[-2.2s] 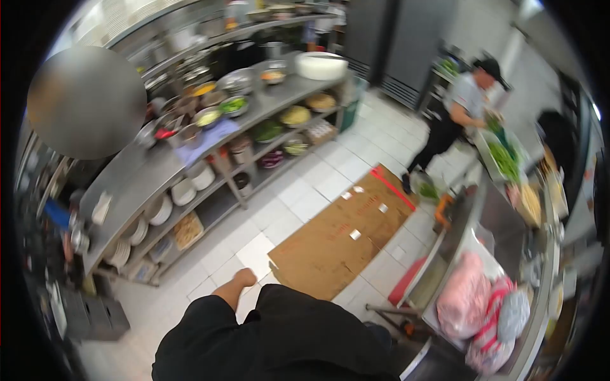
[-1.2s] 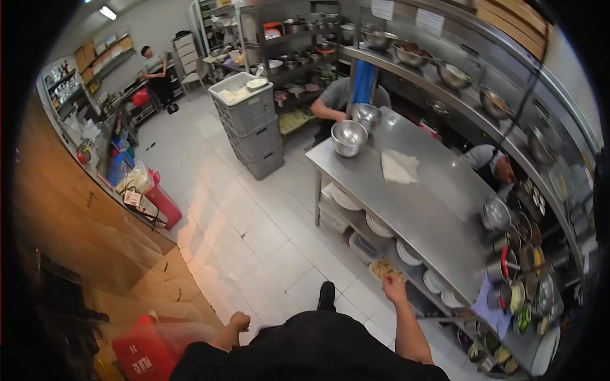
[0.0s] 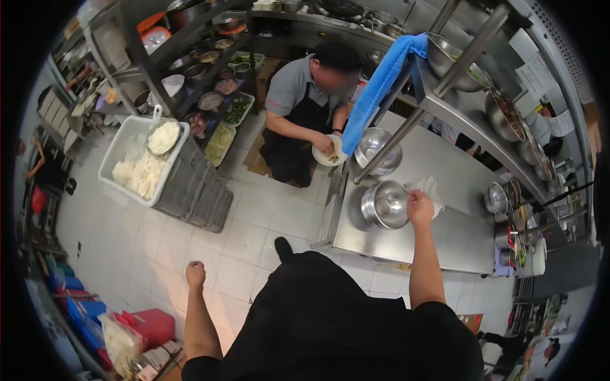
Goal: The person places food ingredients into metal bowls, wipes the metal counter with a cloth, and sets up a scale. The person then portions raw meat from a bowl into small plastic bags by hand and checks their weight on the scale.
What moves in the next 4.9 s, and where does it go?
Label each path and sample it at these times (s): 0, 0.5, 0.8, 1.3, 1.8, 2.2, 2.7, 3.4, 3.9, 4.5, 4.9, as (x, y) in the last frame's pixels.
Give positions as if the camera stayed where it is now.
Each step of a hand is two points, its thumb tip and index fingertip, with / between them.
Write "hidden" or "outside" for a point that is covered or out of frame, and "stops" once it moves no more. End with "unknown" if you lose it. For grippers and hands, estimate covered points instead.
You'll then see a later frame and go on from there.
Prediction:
small steel bowl: (392, 204) (403, 205) (329, 160) (227, 150) (224, 127) (222, 106) (215, 113) (218, 108) (220, 109) (278, 181) (415, 291)
raw meat pieces: hidden hidden hidden hidden hidden hidden hidden (218, 93) (219, 91) (269, 165) (422, 296)
left hand: (203, 263)/(204, 263) (217, 233)/(217, 235) (229, 169)/(230, 169) (212, 137)/(211, 138) (216, 114)/(214, 120) (218, 94)/(218, 96) (214, 100)/(215, 100) (213, 100)/(214, 102) (216, 103)/(214, 103) (260, 163)/(266, 162) (412, 283)/(413, 282)
right hand: (410, 196)/(412, 193) (420, 196)/(422, 195) (343, 142)/(342, 136) (232, 101)/(236, 105) (227, 86)/(230, 86) (224, 84)/(223, 86) (220, 81)/(221, 82) (227, 77)/(226, 78) (223, 84)/(220, 83) (275, 149)/(272, 144) (436, 343)/(440, 335)

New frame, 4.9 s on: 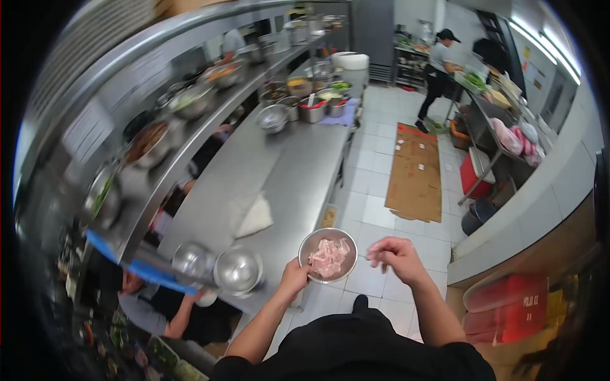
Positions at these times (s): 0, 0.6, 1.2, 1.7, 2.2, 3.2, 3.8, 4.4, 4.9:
small steel bowl: (328, 254) (367, 132) (363, 86) (343, 58) (312, 66) (334, 60) stops
raw meat pieces: (328, 257) (369, 126) (365, 79) (347, 53) (315, 63) (340, 55) hidden hidden hidden
left hand: (312, 266)/(313, 262) (360, 132)/(359, 133) (358, 82)/(356, 85) (345, 57)/(345, 58) (321, 64)/(319, 64) (396, 101)/(393, 101) (430, 83)/(430, 85) (440, 95)/(438, 98) (453, 91)/(452, 93)
right hand: (380, 254)/(371, 250) (453, 218)/(450, 218) (428, 213)/(427, 214) (432, 131)/(431, 133) (426, 134)/(427, 142) (456, 90)/(458, 92) (492, 98)/(497, 102) (507, 110)/(509, 111) (506, 108)/(506, 109)

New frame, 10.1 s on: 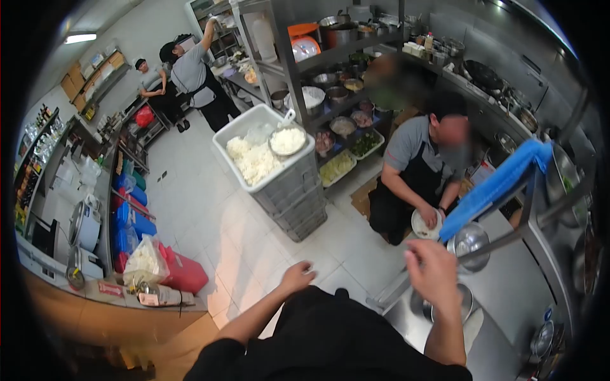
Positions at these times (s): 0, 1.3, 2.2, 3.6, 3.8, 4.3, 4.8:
handful of dark mushroom slices: hidden hidden hidden (350, 231) (335, 320) outside outside
left hand: (316, 273)/(313, 265) (271, 194)/(269, 200) (277, 170)/(275, 176) (271, 219)/(270, 220) (265, 243)/(265, 240) (319, 328)/(319, 321) outside
right hand: (414, 253)/(414, 245) (321, 26)/(329, 24) (320, 23)/(324, 24) (363, 221)/(356, 220) (357, 318)/(351, 314) outside unknown

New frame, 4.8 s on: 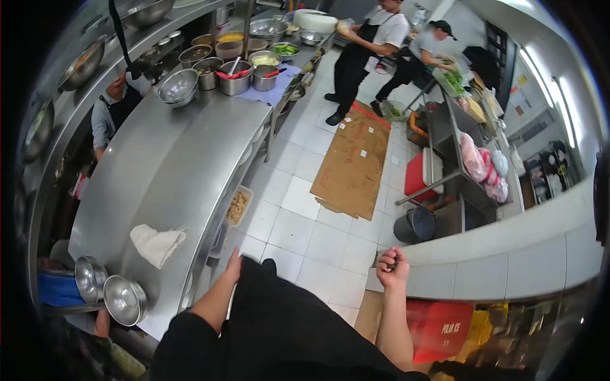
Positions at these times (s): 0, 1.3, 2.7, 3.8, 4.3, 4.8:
small steel bowl: (123, 299) (123, 299) (123, 299) (123, 299) (123, 299) (107, 319)
handful of dark mushroom slices: (392, 263) (361, 50) hidden hidden hidden hidden
left hand: (241, 245)/(253, 252) (287, 133)/(281, 144) (304, 152)/(304, 160) (339, 289)/(341, 287) (295, 335)/(300, 334) outside
right hand: (396, 246)/(396, 249) (360, 44)/(358, 43) (314, 31)/(310, 32) (152, 259)/(142, 261) (108, 285)/(107, 274) (93, 305)/(88, 309)

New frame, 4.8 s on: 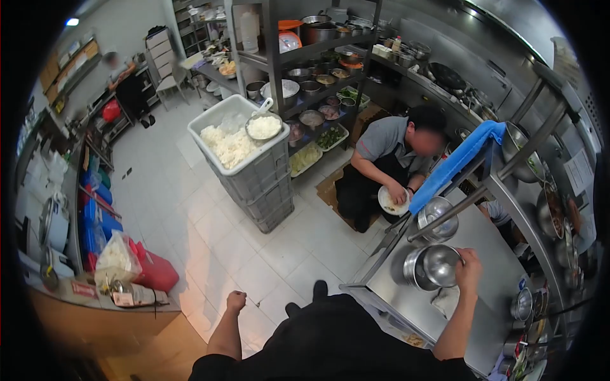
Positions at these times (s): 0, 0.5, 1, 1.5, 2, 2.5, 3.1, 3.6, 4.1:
small steel bowl: (441, 265) (411, 216) (315, 127) (319, 96) (332, 81) (333, 79) (333, 83) (327, 84) (326, 86)
handful of carrot strips: hidden hidden hidden hidden hidden (355, 53) (335, 78) stops
left hand: (247, 293)/(246, 295) (302, 221)/(300, 221) (298, 118)/(302, 117) (311, 90)/(310, 87) (327, 73)/(324, 72) (330, 72)/(327, 73) (329, 76)/(327, 77) (324, 77)/(321, 77) (323, 78)/(320, 78)
right hand: (459, 260)/(458, 250) (432, 211)/(431, 198) (329, 124)/(329, 116) (346, 58)/(346, 57) (349, 54)/(350, 52) (357, 47)/(357, 45) (342, 68)/(341, 67) (344, 66)/(341, 65) (331, 65)/(328, 64)

